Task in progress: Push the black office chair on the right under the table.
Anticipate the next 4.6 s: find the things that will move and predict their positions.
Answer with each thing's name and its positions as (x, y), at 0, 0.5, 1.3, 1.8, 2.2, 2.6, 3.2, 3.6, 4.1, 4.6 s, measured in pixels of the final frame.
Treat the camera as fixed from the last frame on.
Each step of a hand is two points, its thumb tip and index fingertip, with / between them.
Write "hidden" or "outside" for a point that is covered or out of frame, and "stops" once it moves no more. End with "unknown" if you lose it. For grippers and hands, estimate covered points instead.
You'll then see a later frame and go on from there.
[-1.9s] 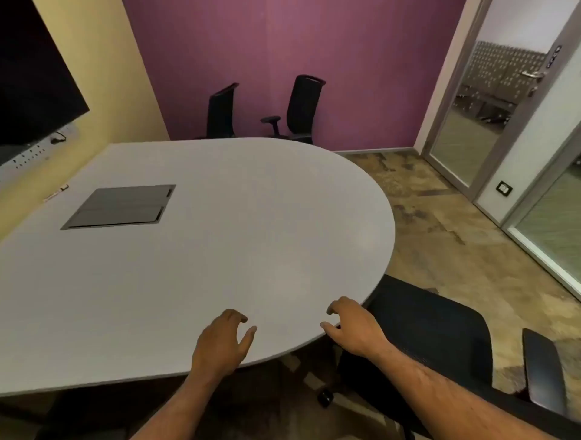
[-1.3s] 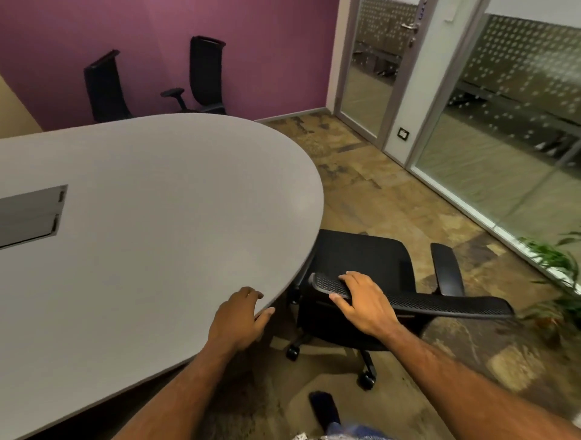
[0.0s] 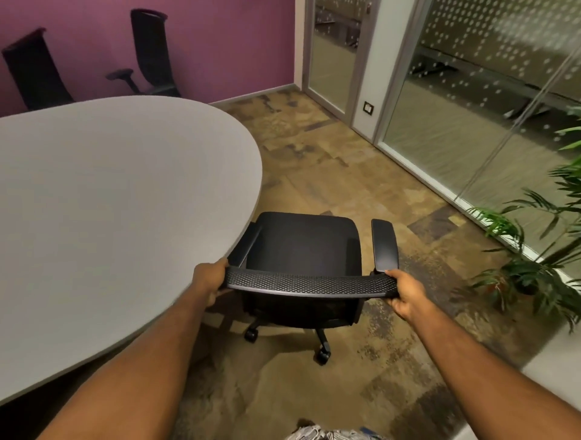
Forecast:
black mesh-back office chair: (307, 283) (301, 310) (247, 395) (211, 407) (193, 407) (166, 414) (138, 410) (121, 402) (112, 394) (112, 389)
left hand: (226, 264)/(228, 272) (219, 305)/(224, 309) (160, 404)/(166, 415) (122, 434)/outside outside outside (69, 425)/outside (37, 408)/(30, 430) (31, 391)/(21, 410) (33, 390)/(26, 410)
right hand: (382, 275)/(384, 277) (384, 286)/(387, 293) (345, 344)/(354, 353) (315, 337)/(321, 346) (287, 321)/(298, 326) (263, 308)/(272, 311) (231, 296)/(240, 300) (207, 289)/(220, 293) (203, 278)/(213, 280) (202, 271)/(210, 274)

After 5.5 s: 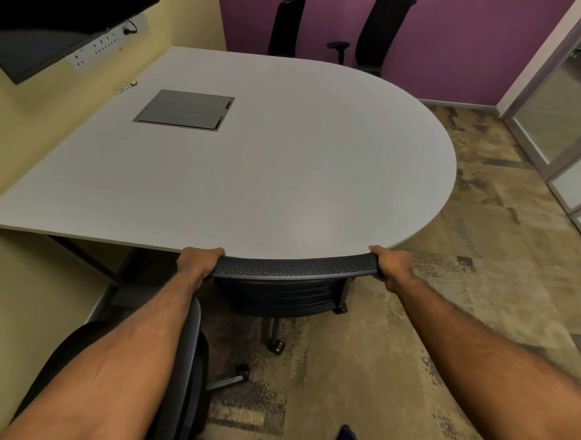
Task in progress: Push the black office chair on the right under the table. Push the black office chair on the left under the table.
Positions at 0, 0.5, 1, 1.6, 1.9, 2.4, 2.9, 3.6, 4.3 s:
black office chair with loop handle: (182, 363) (182, 363) (182, 363) (182, 363) (182, 363) (139, 419) (134, 409) (88, 420) (81, 394)
left hand: (226, 254)/(214, 261) (219, 254)/(206, 264) (206, 279)/(189, 271) (80, 400)/(54, 385) outside outside outside outside outside
right hand: (367, 247)/(373, 257) (373, 247)/(385, 255) (289, 281)/(293, 264) (188, 330)/(186, 302) (164, 385)/(159, 343) (152, 389)/(149, 336) (133, 382)/(160, 349) outside/(100, 402) outside/(61, 416)

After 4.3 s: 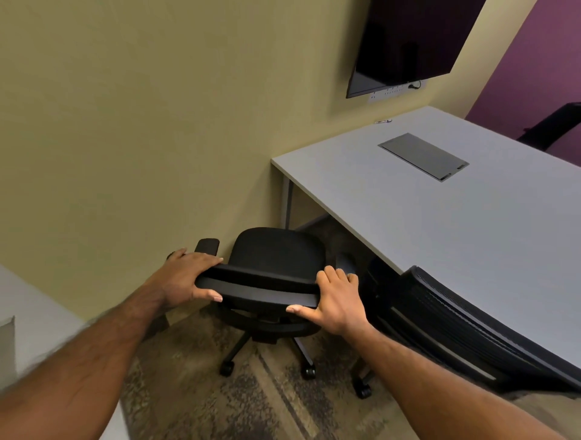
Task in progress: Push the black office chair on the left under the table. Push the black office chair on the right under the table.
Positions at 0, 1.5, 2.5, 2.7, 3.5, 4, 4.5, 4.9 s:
black office chair with loop handle: (268, 290) (269, 264) (280, 245) (282, 240) (287, 243) (292, 250) (287, 252) (287, 252)
left hand: (223, 295)/(222, 259) (223, 228)/(226, 205) (229, 184)/(243, 171) (234, 177)/(247, 166) (242, 179)/(252, 167) (243, 180)/(244, 171) (325, 210)/(329, 201) (406, 240)/(391, 228)
right hand: (289, 302)/(320, 290) (255, 253)/(292, 252) (245, 209)/(278, 215) (248, 202)/(280, 208) (258, 202)/(290, 207) (290, 218)/(314, 220) (393, 289)/(406, 309) (556, 346)/(527, 361)

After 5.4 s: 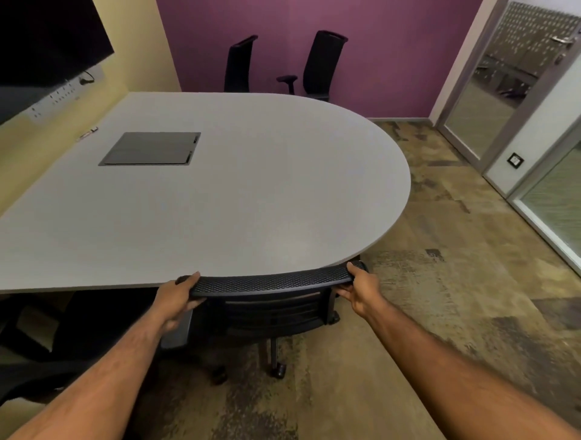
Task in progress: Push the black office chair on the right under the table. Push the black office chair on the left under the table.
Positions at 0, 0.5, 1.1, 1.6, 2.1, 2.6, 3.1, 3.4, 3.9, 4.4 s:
black mesh-back office chair: (272, 307) (292, 306) (313, 306) (323, 301) (333, 307) (354, 307) (360, 310) (358, 307) (326, 320) (326, 320)
left hand: (198, 276)/(203, 283) (233, 281)/(237, 284) (274, 288)/(271, 292) (290, 283)/(283, 289) (305, 297)/(288, 301) (340, 297)/(313, 303) (346, 308)/(321, 316) (343, 317)/(334, 327) (196, 325)/(183, 313) outside
right hand: (344, 268)/(339, 270) (376, 262)/(375, 264) (403, 247)/(406, 252) (412, 238)/(415, 243) (426, 246)/(430, 250) (460, 246)/(461, 253) (457, 252)/(471, 262) (433, 252)/(458, 242) (300, 279)/(316, 260) (64, 356)/(96, 329)

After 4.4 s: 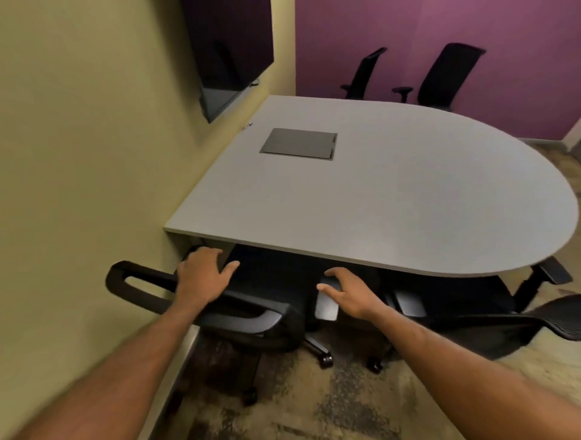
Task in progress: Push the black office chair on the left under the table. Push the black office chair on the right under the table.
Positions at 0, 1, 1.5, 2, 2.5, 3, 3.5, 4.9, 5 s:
black mesh-back office chair: (472, 322) (472, 322) (472, 322) (472, 322) (472, 322) (472, 322) (472, 322) (472, 322) (490, 325)
black office chair with loop handle: (245, 308) (239, 316) (248, 321) (264, 314) (272, 301) (277, 287) (279, 283) (284, 283) (284, 283)
left hand: (237, 261)/(219, 253) (170, 289)/(131, 281) (182, 295)/(133, 283) (208, 281)/(152, 274) (217, 266)/(164, 265) (236, 247)/(219, 235) (240, 250)/(230, 227) (567, 303)/(511, 293) outside/(520, 293)
right hand: (319, 286)/(326, 274) (271, 317)/(278, 318) (278, 325)/(290, 327) (312, 298)/(312, 302) (319, 275)/(316, 280) (323, 249)/(323, 260) (323, 243)/(323, 250) outside outside

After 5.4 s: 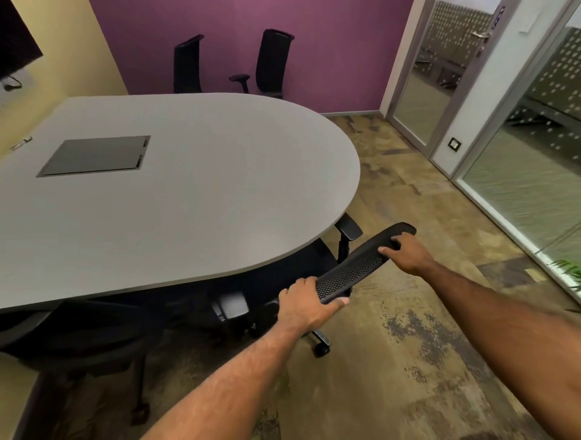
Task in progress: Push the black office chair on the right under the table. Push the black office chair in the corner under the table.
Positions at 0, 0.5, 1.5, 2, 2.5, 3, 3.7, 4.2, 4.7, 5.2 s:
black mesh-back office chair: (327, 286) (316, 294) (287, 300) (280, 300) (283, 297) (280, 305) (273, 325) (273, 325) (273, 325) hidden
left hand: (349, 296)/(316, 276) (322, 303)/(289, 289) (265, 297)/(244, 290) (248, 292)/(237, 274) (267, 294)/(250, 275) (280, 299)/(263, 277) (347, 211)/(328, 206) (368, 190)/(352, 188) (398, 159)/(379, 163) (394, 134)/(376, 141)
right hand: (378, 248)/(393, 239) (373, 243)/(403, 233) (344, 238)/(370, 232) (346, 243)/(365, 240) (352, 235)/(370, 230) (355, 242)/(359, 236) (386, 206)/(390, 200) (410, 192)/(414, 193) (429, 165)/(430, 165) (419, 141)/(420, 142)

